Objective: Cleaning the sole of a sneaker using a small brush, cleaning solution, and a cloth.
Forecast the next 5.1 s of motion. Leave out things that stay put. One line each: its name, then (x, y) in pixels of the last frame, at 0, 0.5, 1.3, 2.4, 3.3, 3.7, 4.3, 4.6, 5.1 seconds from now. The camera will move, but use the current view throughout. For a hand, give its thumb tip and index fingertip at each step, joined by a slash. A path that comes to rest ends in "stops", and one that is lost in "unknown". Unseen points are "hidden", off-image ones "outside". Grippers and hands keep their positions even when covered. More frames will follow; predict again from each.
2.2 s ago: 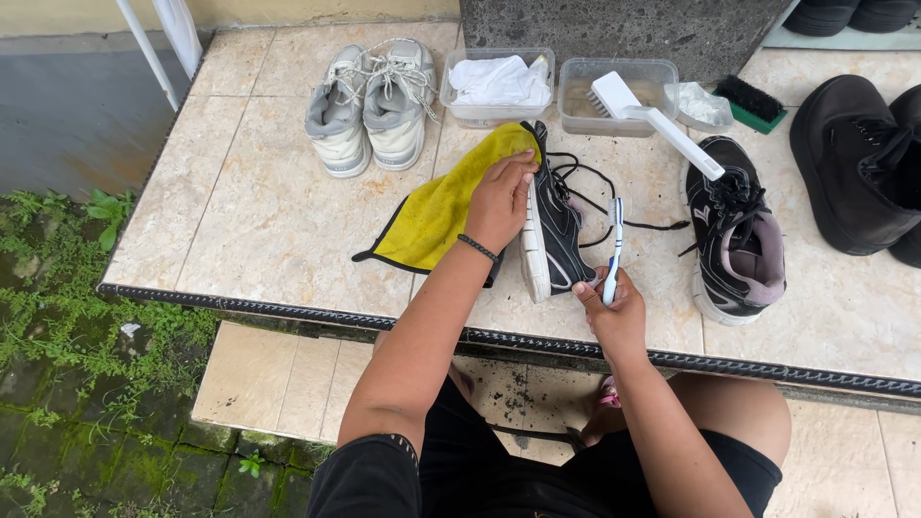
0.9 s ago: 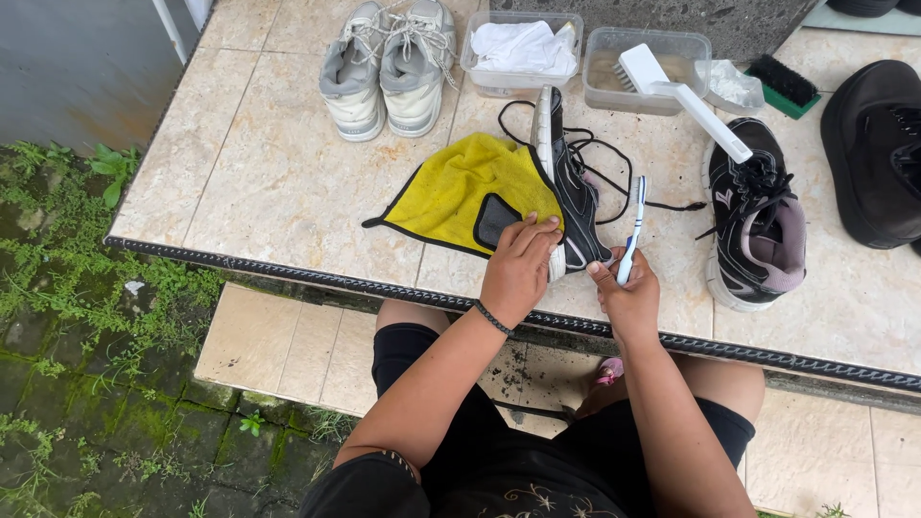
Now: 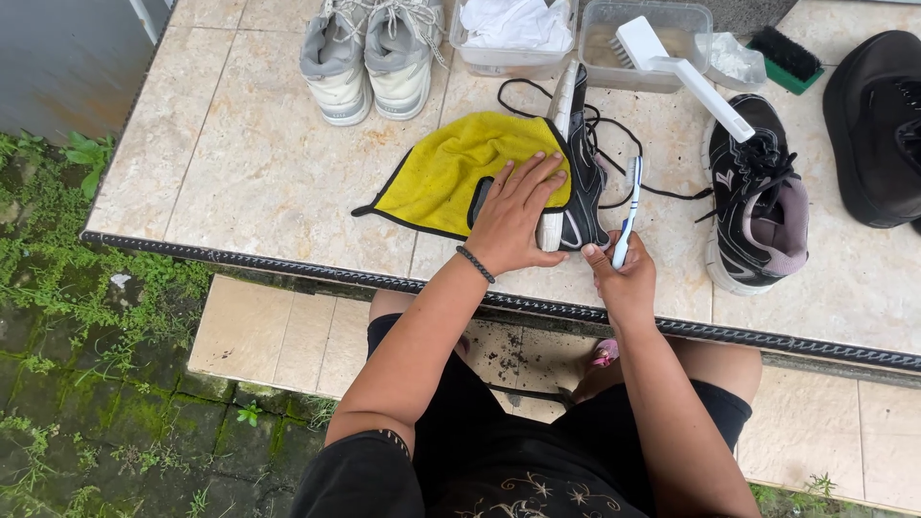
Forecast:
yellow cloth with black trim: (460, 173) (464, 175) (462, 177) (462, 178) (460, 179) (459, 184) stops
white and blue toothbrush: (632, 213) (638, 214) (609, 160) (598, 129) (628, 202) stops
left hand: (572, 258)/(567, 175) (569, 253)/(571, 188) (563, 256)/(571, 199) (564, 253)/(578, 196) (576, 254)/(565, 215) (574, 253)/(565, 237) (555, 274)/(552, 276) (559, 293)/(558, 288) (560, 251)/(555, 211)
right hand: (589, 244)/(601, 244) (589, 245)/(607, 238) (572, 204)/(576, 199) (568, 180)/(563, 182) (589, 226)/(594, 233) stops

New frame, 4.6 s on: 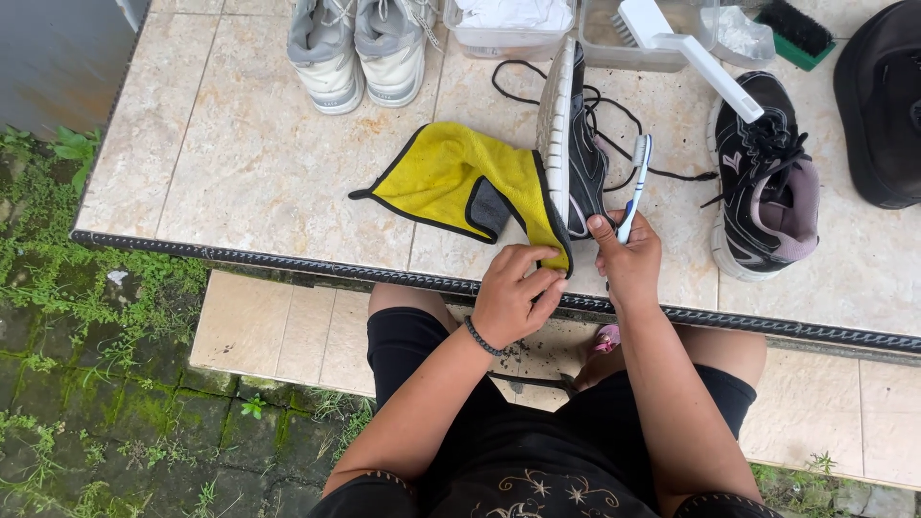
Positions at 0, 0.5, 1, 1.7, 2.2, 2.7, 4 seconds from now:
yellow cloth with black trim: (463, 183) (461, 178) (462, 179) (465, 182) (462, 177) (455, 177) (449, 163)
left hand: (565, 283)/(564, 279) (565, 239)/(560, 198) (545, 239)/(554, 216) (552, 244)/(561, 216) (569, 223)/(560, 188) (561, 184)/(536, 185) (493, 165)/(497, 162)

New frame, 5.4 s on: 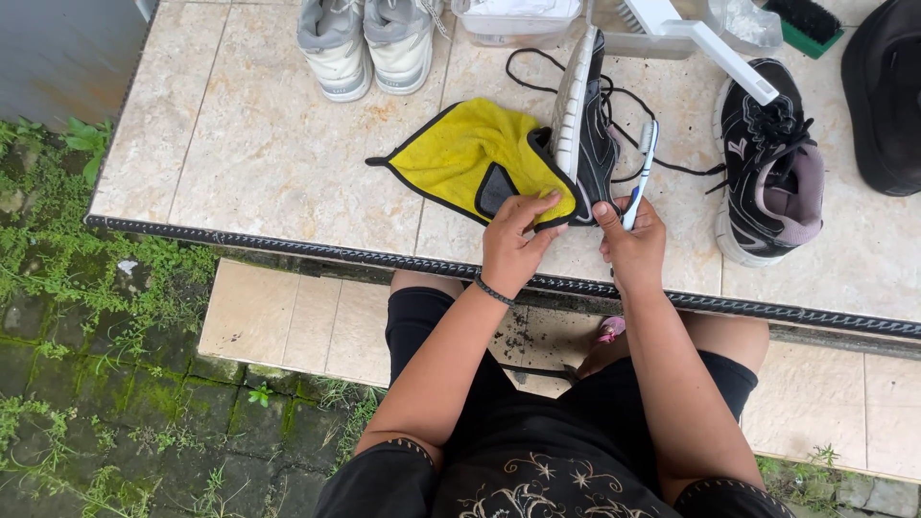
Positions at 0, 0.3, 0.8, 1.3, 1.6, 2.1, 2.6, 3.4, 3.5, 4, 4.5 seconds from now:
left hand: (562, 223)/(554, 194) (566, 242)/(572, 227) (568, 223)/(536, 203) (562, 218)/(543, 216) (580, 232)/(543, 207) (573, 224)/(541, 208) (552, 222)/(544, 233) (551, 222)/(543, 228) (547, 222)/(541, 228) (566, 225)/(542, 219) (560, 226)/(544, 230)

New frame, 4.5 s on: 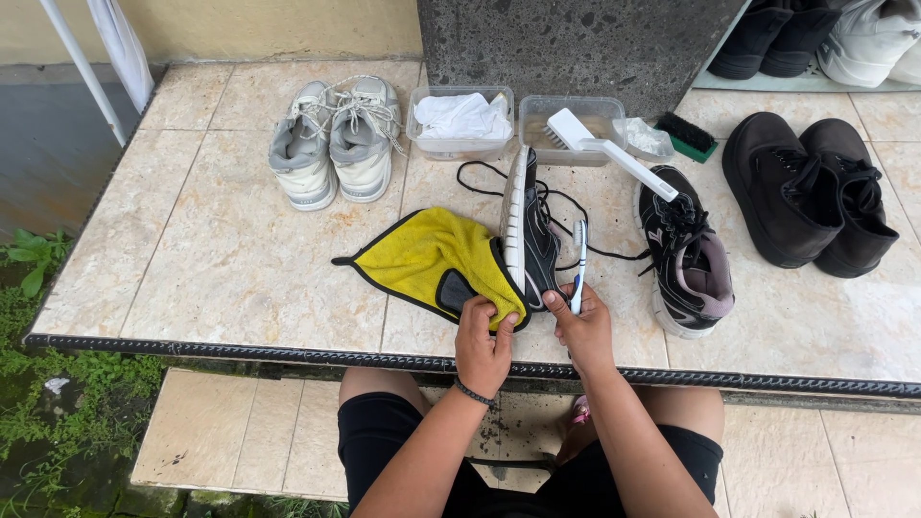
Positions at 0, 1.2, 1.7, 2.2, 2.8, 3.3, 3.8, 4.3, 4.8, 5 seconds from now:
yellow cloth with black trim: (435, 262) (422, 247) (432, 225) (433, 220) (431, 223) (447, 234) (442, 281) (435, 273) (427, 266) (439, 270)
left hand: (513, 313)/(499, 317) (511, 194)/(505, 191) (512, 159)/(512, 159) (516, 147)/(510, 139) (508, 178)/(515, 176) (513, 254)/(515, 251) (529, 342)/(514, 322) (513, 292)/(504, 289) (480, 256)/(484, 261) (516, 283)/(503, 273)

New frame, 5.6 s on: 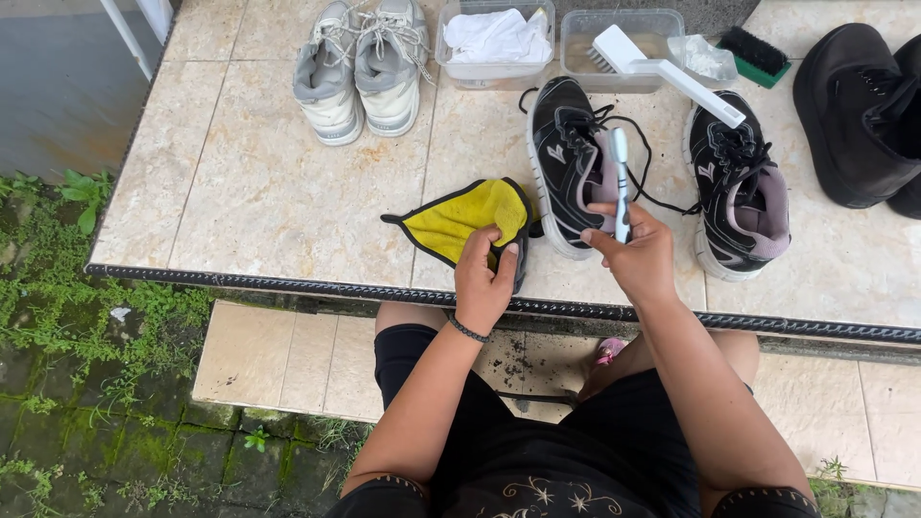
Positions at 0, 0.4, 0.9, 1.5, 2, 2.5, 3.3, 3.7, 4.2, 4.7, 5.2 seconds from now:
black sneaker with white sole and lilac lining: (573, 164) (556, 174) (548, 170) (549, 169) (551, 169) (554, 167) stops
white and blue toothbrush: (622, 186) (640, 197) (598, 192) (571, 205) (589, 162) (616, 199) (607, 198) (611, 198) (604, 214) (617, 173) (612, 177)
left hand: (511, 243)/(502, 237) (498, 234)/(489, 226) (564, 244)/(537, 201) (557, 246)/(544, 218) (558, 244)/(544, 217) (571, 242)/(532, 201) (570, 243)/(538, 219) stops
right hand: (582, 230)/(594, 206) (594, 240)/(615, 202) (618, 217)/(610, 205) (601, 217)/(601, 204) (614, 181)/(616, 171) (649, 211)/(640, 203) (639, 201)/(635, 201) (644, 202)/(640, 202) (638, 218)/(630, 212) (647, 177)/(646, 177) (644, 183)/(639, 181)

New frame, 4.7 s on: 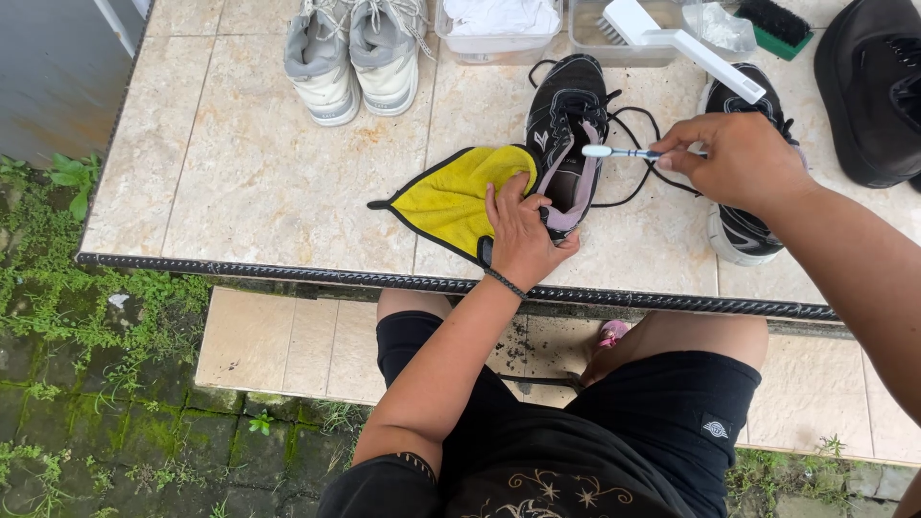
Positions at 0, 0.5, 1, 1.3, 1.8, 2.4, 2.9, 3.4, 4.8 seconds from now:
white and blue toothbrush: (629, 152) (624, 157) (616, 174) (618, 177) (614, 171) (599, 188) (577, 192) (572, 194) (637, 146)
left hand: (577, 226)/(544, 202) (578, 226)/(545, 202) (577, 226)/(544, 201) (577, 227)/(544, 201) (574, 227)/(544, 200) (573, 219)/(537, 186) (574, 225)/(537, 192) (574, 225)/(535, 192) (551, 191)/(536, 188)
right hand: (660, 157)/(659, 157) (657, 163)/(652, 161) (649, 177)/(644, 174) (650, 180)/(646, 178) (648, 184)/(640, 177) (638, 200)/(625, 197) (617, 200)/(603, 198) (608, 204)/(598, 202) (657, 183)/(651, 157)

